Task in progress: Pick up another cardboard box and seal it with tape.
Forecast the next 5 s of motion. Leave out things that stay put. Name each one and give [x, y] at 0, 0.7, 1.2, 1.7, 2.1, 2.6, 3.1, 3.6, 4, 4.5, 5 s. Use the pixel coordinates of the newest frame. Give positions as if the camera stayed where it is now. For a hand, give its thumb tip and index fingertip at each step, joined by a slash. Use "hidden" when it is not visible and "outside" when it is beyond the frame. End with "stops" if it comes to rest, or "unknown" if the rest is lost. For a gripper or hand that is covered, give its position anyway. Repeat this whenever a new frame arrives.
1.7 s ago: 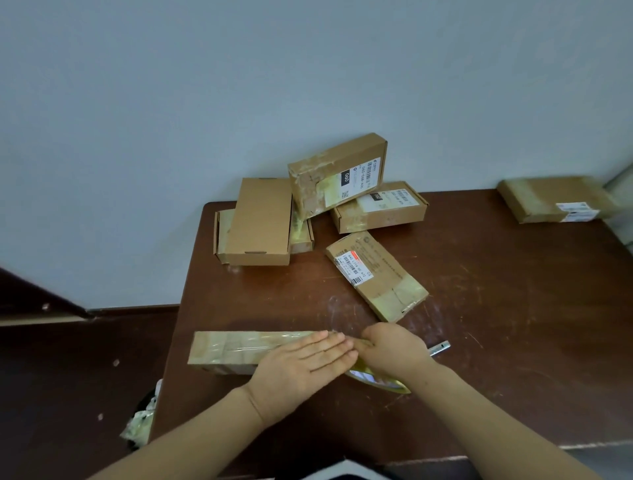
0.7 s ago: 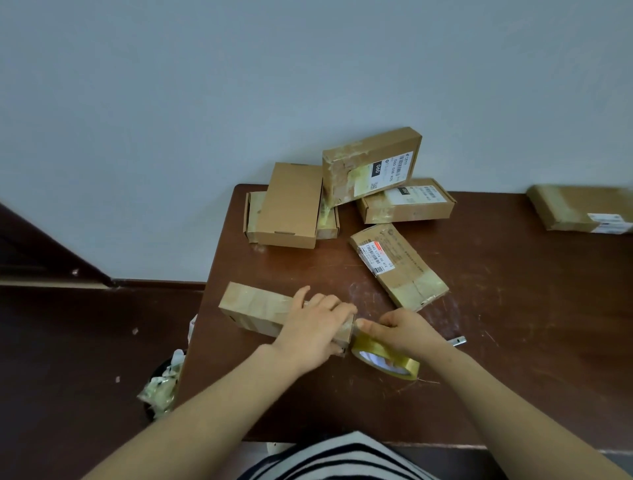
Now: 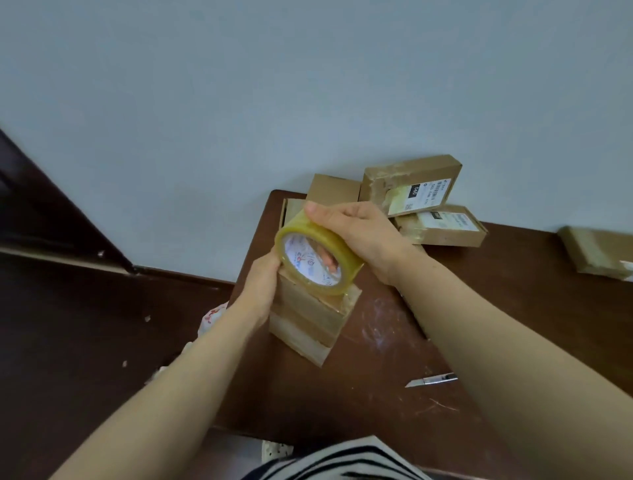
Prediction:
taped brown cardboard box: [311, 315] [312, 301] [314, 306] [294, 294] [324, 357] [315, 349] [315, 340] [322, 337] [326, 339] [314, 330] [319, 329]
roll of clear yellowish tape: [318, 255] [406, 350] [373, 351] [367, 361] [349, 316] [294, 295] [397, 402] [412, 413] [409, 413] stops
left hand: [288, 245]/[308, 253] [274, 239]/[294, 253] [316, 233]/[313, 225] [361, 307]/[348, 311] [315, 265]/[324, 253] [277, 277]/[290, 281] [285, 279]/[296, 280] [281, 283]/[292, 282] [281, 283]/[285, 268] [393, 347]/[375, 354] [392, 358]/[373, 358]
right hand: [302, 202]/[317, 246] [367, 307]/[387, 334] [341, 321]/[356, 343] [340, 330]/[346, 347] [347, 307]/[350, 316] [284, 265]/[287, 289] [364, 369]/[387, 401] [376, 373]/[398, 404] [375, 374]/[402, 410] [379, 376]/[399, 403] [388, 394]/[390, 405]

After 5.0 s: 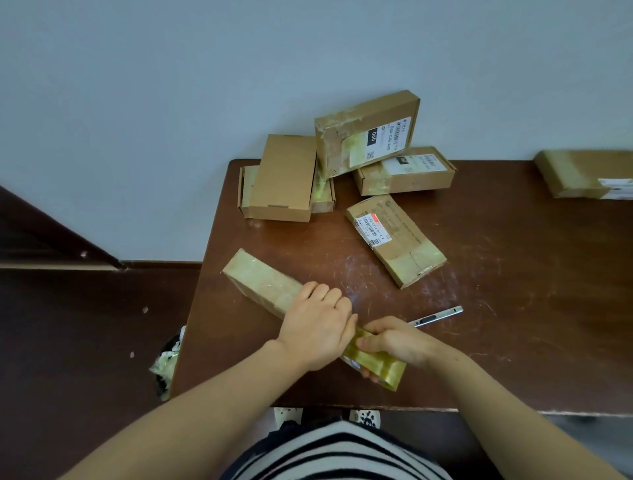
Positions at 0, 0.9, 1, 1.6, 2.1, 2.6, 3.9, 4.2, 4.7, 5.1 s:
taped brown cardboard box: [281, 295] [292, 289] [285, 275] [287, 267] [286, 280] [299, 290] [301, 308] [307, 314] [297, 302] [290, 306]
roll of clear yellowish tape: [374, 361] [316, 254] [338, 285] [367, 324] [345, 316] [349, 281] [384, 383] [378, 378] [380, 374] [377, 381]
left hand: [356, 312]/[340, 315] [291, 220]/[303, 225] [281, 213]/[284, 226] [269, 207]/[277, 219] [346, 224]/[321, 249] [309, 215]/[320, 223] [269, 247]/[273, 233] [309, 271]/[295, 245] [347, 304]/[338, 286] [365, 336]/[367, 316]
right hand: [357, 347]/[358, 356] [308, 212]/[321, 258] [310, 224]/[332, 278] [336, 283]/[353, 318] [316, 281]/[330, 306] [325, 246]/[340, 279] [352, 347]/[371, 373] [349, 344]/[369, 369] [354, 341]/[370, 366] [359, 348]/[367, 372]

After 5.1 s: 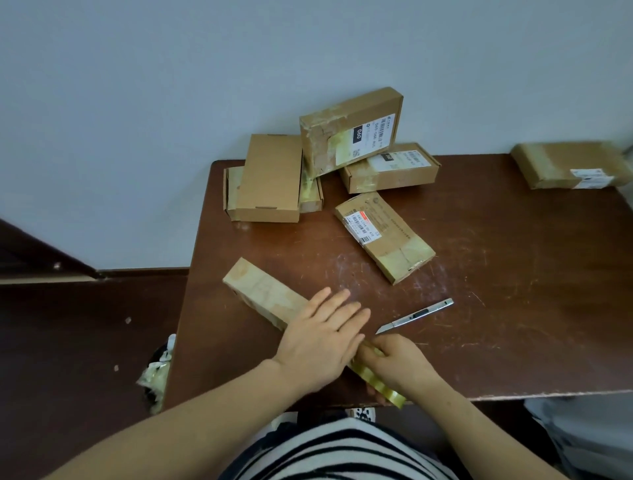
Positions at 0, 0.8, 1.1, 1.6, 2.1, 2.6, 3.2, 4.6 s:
taped brown cardboard box: [285, 309] [277, 282] [268, 271] [275, 268] [277, 288] [255, 271] [289, 285] [294, 299]
roll of clear yellowish tape: [376, 378] [302, 243] [301, 252] [341, 321] [324, 324] [323, 316] [235, 244] [370, 366]
left hand: [362, 334]/[362, 314] [277, 214]/[279, 225] [249, 209]/[254, 215] [254, 205]/[258, 214] [308, 218]/[298, 223] [305, 251]/[293, 261] [215, 221]/[225, 233] [244, 226]/[243, 223]
right hand: [356, 346]/[365, 370] [285, 199]/[300, 251] [267, 200]/[287, 243] [308, 274]/[323, 313] [296, 284]/[312, 314] [293, 278]/[301, 305] [201, 205]/[215, 240] [337, 331]/[360, 358]

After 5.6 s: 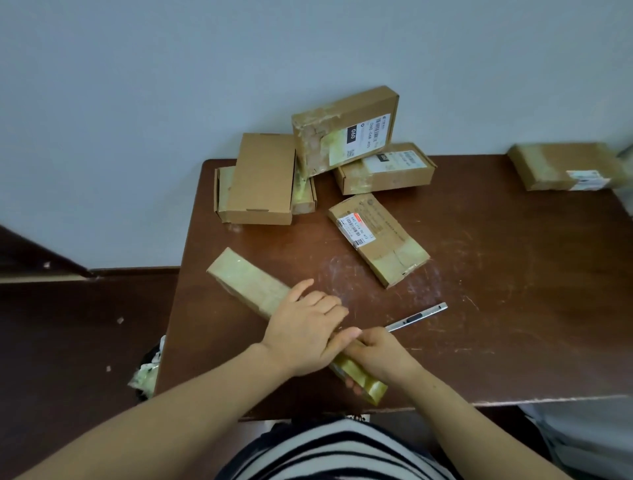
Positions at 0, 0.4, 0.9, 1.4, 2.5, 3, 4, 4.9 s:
taped brown cardboard box: [269, 299] [274, 285] [287, 265] [286, 267] [280, 263] [286, 270] [286, 270] [283, 263]
roll of clear yellowish tape: [358, 376] [347, 377] [315, 364] [310, 365] [333, 373] [324, 363] [323, 360] [316, 367]
silver utility knife: [413, 319] [413, 319] [413, 319] [403, 323] [246, 273] [293, 263] hidden hidden
left hand: [354, 325]/[341, 317] [352, 329]/[355, 314] [301, 323]/[285, 335] [306, 325]/[297, 325] [313, 323]/[305, 332] [306, 325]/[310, 325] [304, 323]/[307, 328] [302, 325]/[305, 329]
right hand: [336, 338]/[340, 362] [327, 339]/[326, 361] [307, 348]/[294, 345] [425, 322]/[403, 299] [274, 271]/[267, 264] [297, 268]/[280, 253] [371, 294]/[359, 301] [303, 318]/[276, 297]

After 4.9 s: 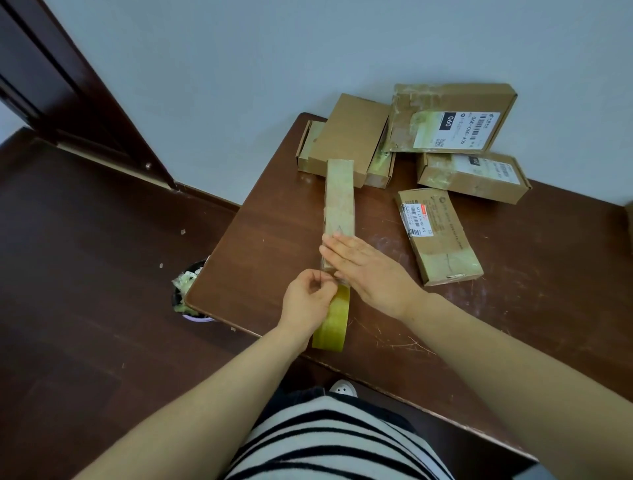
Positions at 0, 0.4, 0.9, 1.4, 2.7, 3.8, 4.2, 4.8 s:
taped brown cardboard box: [339, 216] [339, 219] [342, 214] [342, 214] [342, 214] [343, 231] [330, 253] [321, 251]
roll of clear yellowish tape: [331, 319] [310, 325] [308, 307] [386, 296] [448, 315] [484, 349] stops
left hand: [333, 278]/[335, 283] [313, 285]/[316, 287] [314, 270]/[313, 274] [392, 269]/[396, 256] [462, 289]/[478, 269] [341, 244]/[374, 225] [340, 237]/[354, 210] [342, 215]/[326, 230]
right hand: [337, 271]/[321, 243] [330, 273]/[328, 247] [341, 266]/[334, 237] [411, 262]/[404, 261] [476, 286]/[473, 285] [446, 348]/[460, 328] [371, 227]/[376, 237] [346, 215]/[356, 243]

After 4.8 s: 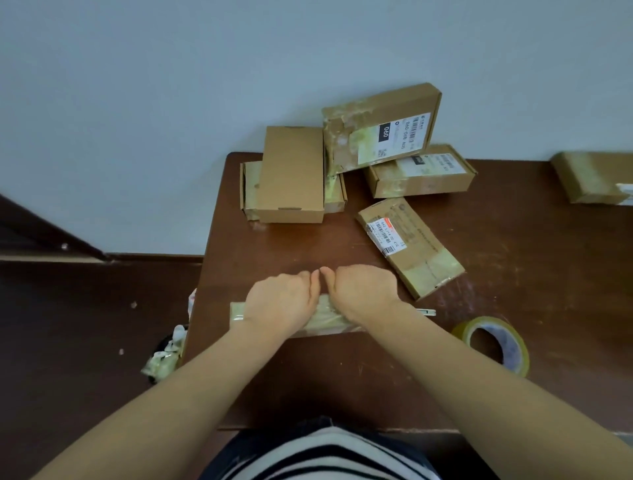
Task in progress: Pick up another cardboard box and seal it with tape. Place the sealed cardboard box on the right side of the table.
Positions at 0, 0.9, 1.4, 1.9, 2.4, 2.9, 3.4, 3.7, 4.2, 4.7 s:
taped brown cardboard box: [309, 317] [302, 317] [310, 320] [321, 312] [377, 317] [470, 302] outside outside outside outside
left hand: [317, 269]/[304, 286] [341, 276]/[329, 272] [304, 281]/[292, 288] [309, 307]/[297, 261] [366, 271]/[343, 259] [480, 220]/[446, 234] [586, 234]/[567, 214] outside outside/[628, 179] outside/[628, 156]
right hand: [321, 265]/[339, 286] [351, 259]/[348, 274] [348, 257]/[346, 280] [378, 242]/[351, 265] [432, 231]/[411, 274] [530, 262]/[513, 266] outside outside outside outside

